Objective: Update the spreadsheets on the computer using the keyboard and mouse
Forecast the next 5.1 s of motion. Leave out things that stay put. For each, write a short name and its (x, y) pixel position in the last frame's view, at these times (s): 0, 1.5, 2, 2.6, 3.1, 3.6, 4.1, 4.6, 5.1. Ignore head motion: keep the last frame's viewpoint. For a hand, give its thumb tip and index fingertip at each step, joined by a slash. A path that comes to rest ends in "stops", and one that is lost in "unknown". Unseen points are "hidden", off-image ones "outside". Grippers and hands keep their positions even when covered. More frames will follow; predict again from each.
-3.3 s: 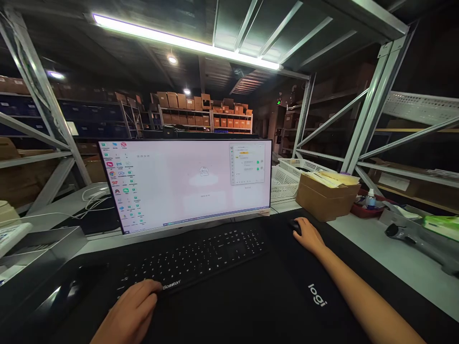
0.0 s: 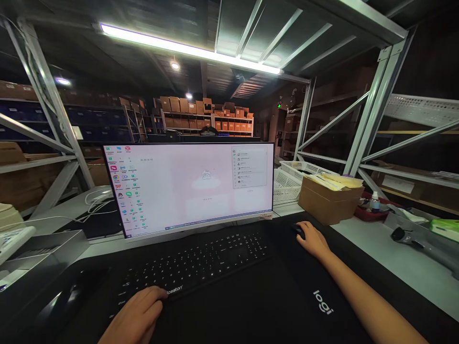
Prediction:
left hand: (155, 308)/(163, 312) (153, 308)/(163, 310) (154, 309)/(164, 309) (155, 308)/(163, 312) (155, 309)/(162, 313) (158, 302)/(160, 294) (165, 303)/(163, 280) (164, 301)/(159, 280) (164, 301)/(159, 280)

